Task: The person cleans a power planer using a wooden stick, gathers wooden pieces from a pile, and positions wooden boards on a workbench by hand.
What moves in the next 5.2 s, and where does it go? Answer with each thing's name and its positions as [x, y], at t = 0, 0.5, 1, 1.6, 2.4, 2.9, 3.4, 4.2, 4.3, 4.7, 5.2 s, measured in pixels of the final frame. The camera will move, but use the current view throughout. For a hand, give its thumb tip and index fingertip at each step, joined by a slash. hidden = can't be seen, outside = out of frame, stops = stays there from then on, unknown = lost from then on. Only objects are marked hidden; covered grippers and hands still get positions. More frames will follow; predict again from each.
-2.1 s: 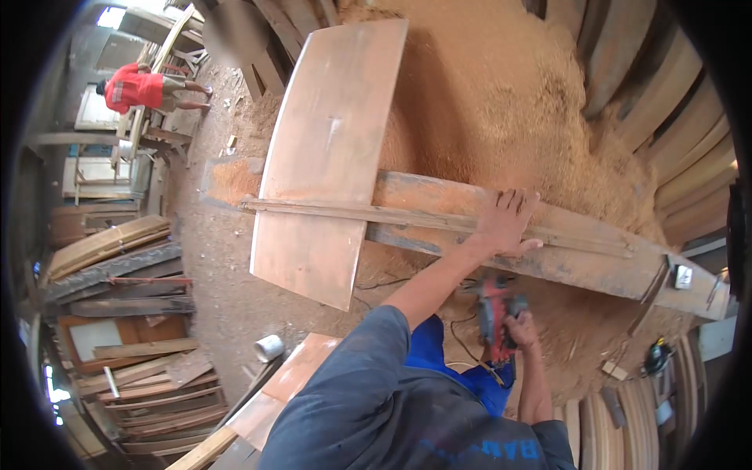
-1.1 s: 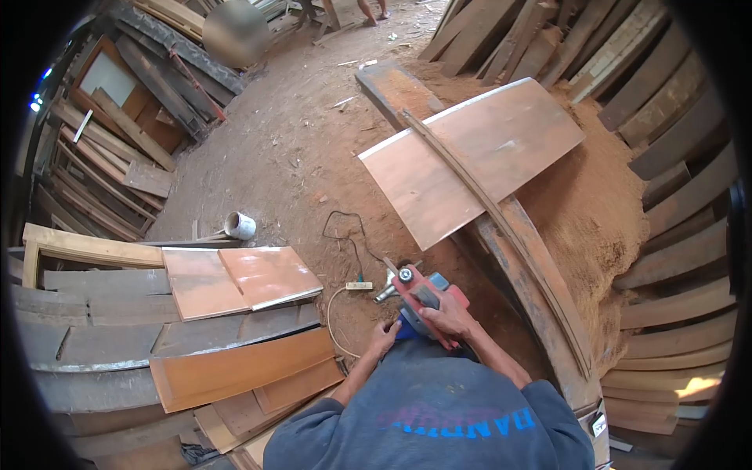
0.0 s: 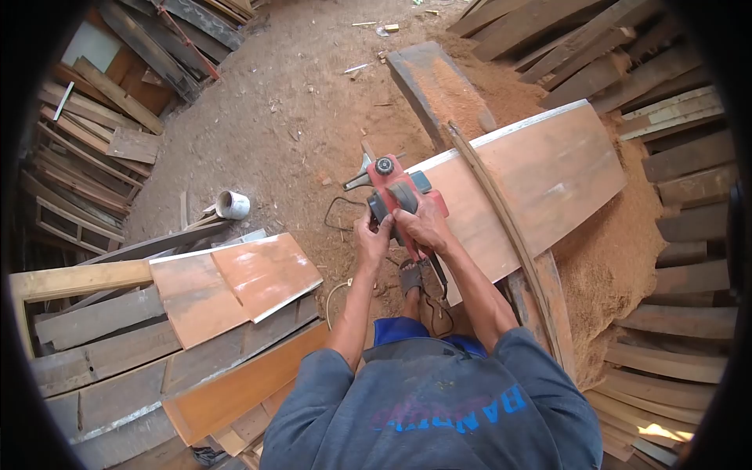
red electric power planer: [401, 202] [447, 293] [394, 195] [441, 285] [423, 251] [431, 267] [400, 206] [428, 265] [415, 238] [400, 209] [454, 321]
left hand: [391, 216]/[384, 208] [438, 316]/[422, 300] [388, 208]/[384, 200] [433, 310]/[414, 294] [413, 274]/[403, 261] [423, 292]/[408, 277] [392, 225]/[387, 217] [420, 287]/[409, 273] [407, 259]/[401, 246] [393, 223]/[392, 216] [447, 340]/[434, 324]
right hand: [397, 213]/[401, 201] [446, 323]/[450, 310] [395, 205]/[395, 200] [441, 317]/[445, 303] [423, 277]/[427, 259] [429, 298]/[434, 285] [397, 222]/[400, 210] [427, 295]/[432, 279] [414, 264]/[418, 247] [398, 224]/[403, 209] [456, 350]/[461, 338]

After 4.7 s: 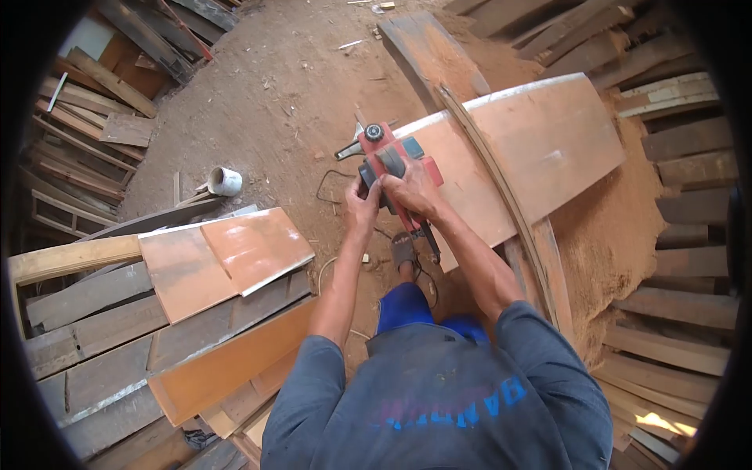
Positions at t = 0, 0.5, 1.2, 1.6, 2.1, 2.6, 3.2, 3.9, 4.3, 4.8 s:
red electric power planer: [389, 164] [448, 287] [386, 157] [441, 267] [418, 224] [389, 165] [445, 283] [382, 153] [443, 275] [414, 217]
left hand: [381, 179]/[380, 174] [440, 309]/[426, 292] [372, 173]/[373, 171] [425, 287]/[417, 274] [405, 243]/[399, 234] [379, 181]/[376, 177] [434, 301]/[422, 288] [374, 167]/[368, 166] [433, 298]/[418, 284] [405, 238]/[393, 229]
right hand: [386, 178]/[391, 165] [450, 318]/[455, 305] [383, 173]/[388, 162] [441, 297]/[444, 278] [417, 250]/[424, 237] [385, 180]/[394, 165] [445, 313]/[454, 302] [378, 168]/[390, 158] [443, 308]/[450, 292] [411, 241]/[422, 233]

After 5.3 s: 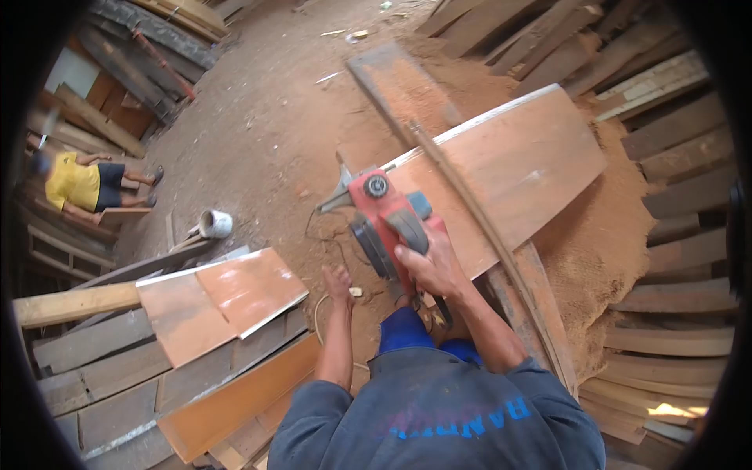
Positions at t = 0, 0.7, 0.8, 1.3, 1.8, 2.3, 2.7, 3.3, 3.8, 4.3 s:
red electric power planer: [391, 226] [492, 280] [482, 285] [438, 328] [403, 272] [373, 223] [437, 325] [369, 219] [391, 252] [417, 293]
left hand: [321, 263]/[333, 261] [383, 248]/[414, 231] [376, 251]/[398, 242] [434, 354]/[406, 335] [400, 289]/[383, 277] [366, 235]/[364, 233] [434, 342]/[415, 325] [360, 230]/[355, 225] [381, 268]/[378, 260] [410, 309]/[398, 294]
right hand: [399, 250]/[400, 227] [495, 305]/[495, 284] [483, 312]/[481, 293] [445, 361]/[447, 343] [403, 298]/[412, 285] [370, 243]/[374, 230] [440, 354]/[445, 338] [362, 236]/[373, 225] [388, 275]/[396, 261] [418, 324]/[427, 311]

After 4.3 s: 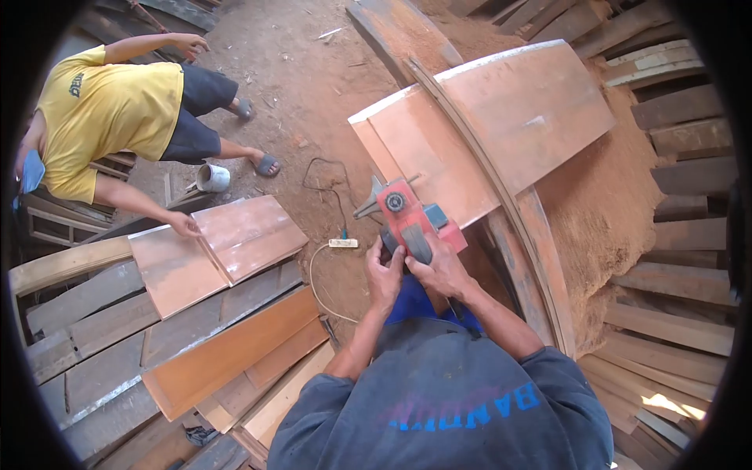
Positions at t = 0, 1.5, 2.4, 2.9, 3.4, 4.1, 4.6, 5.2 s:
red electric power planer: [410, 229] [369, 163] [425, 302] [455, 338] [461, 333] [428, 320] stops
thin wooden stick: hidden hidden [580, 405] [574, 405] [582, 376] [543, 348] [514, 331] [497, 335]
left hand: [402, 248]/[391, 232] [358, 181]/[353, 175] [387, 289]/[398, 287] [447, 320]/[449, 322] [445, 325]/[442, 327] [397, 322]/[391, 329] stops
right hand: [409, 260]/[420, 248] [362, 185]/[375, 179] [390, 314]/[390, 307] [557, 396]/[554, 397] [572, 375]/[571, 371] [488, 327]/[485, 319] [465, 312]/[460, 304] [460, 313]/[454, 305]

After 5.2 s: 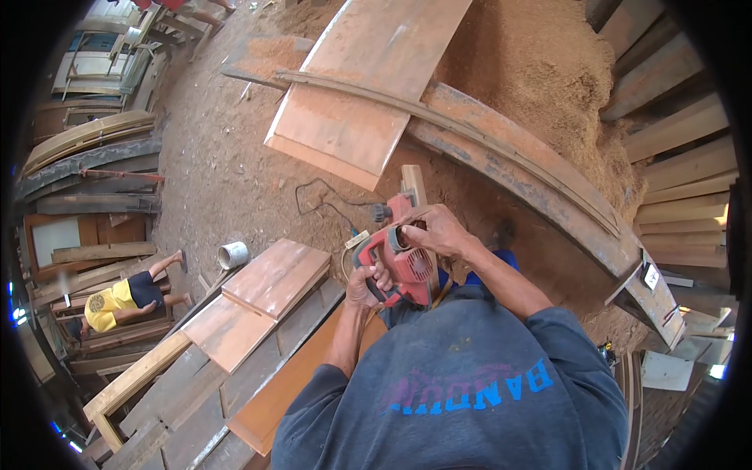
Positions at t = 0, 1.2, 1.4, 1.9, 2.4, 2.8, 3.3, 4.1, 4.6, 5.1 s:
red electric power planer: [399, 255] [394, 253] [394, 254] [393, 254] [394, 256] [395, 254] [400, 253] [426, 250] [444, 246] [421, 240]
thin wooden stick: [416, 219] [407, 232] [403, 231] [406, 227] [417, 214] [437, 199] [432, 203] [595, 262] [616, 255] [616, 255]
left hand: [372, 268]/[372, 275] [368, 268]/[368, 275] [368, 267]/[369, 273] [367, 267]/[368, 275] [368, 270]/[369, 275] [368, 270]/[369, 276] [374, 263]/[376, 266] [404, 231]/[404, 236] [425, 230]/[424, 235] [406, 227]/[406, 230]
right hand: [409, 225]/[405, 222] [412, 240]/[409, 233] [405, 240]/[401, 231] [413, 230]/[410, 224] [414, 220]/[410, 221] [427, 210]/[422, 212] [424, 210]/[421, 214] [604, 252]/[599, 256] [580, 231]/[579, 232] [516, 210]/[516, 205]

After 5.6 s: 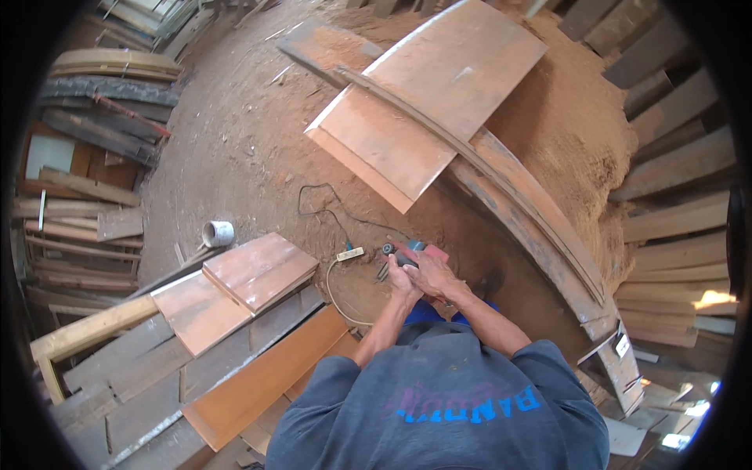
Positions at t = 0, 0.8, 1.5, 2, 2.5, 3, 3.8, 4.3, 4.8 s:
red electric power planer: [418, 268] [425, 270] [395, 265] [400, 241] [361, 185] [301, 139] [354, 179] [299, 137] [387, 205]
left hand: [391, 253]/[414, 245] [389, 229]/[383, 228] [356, 275]/[354, 276] [414, 268]/[388, 259] [376, 212]/[354, 206] [303, 155]/[302, 153] [363, 202]/[349, 198] [297, 152]/[301, 155] [397, 236]/[379, 230]
right hand: [407, 270]/[410, 253] [411, 268]/[418, 267] [392, 269]/[392, 259] [402, 255]/[406, 253] [357, 197]/[367, 194] [291, 134]/[302, 139] [351, 189]/[360, 186] [292, 135]/[302, 138] [387, 222]/[391, 215]

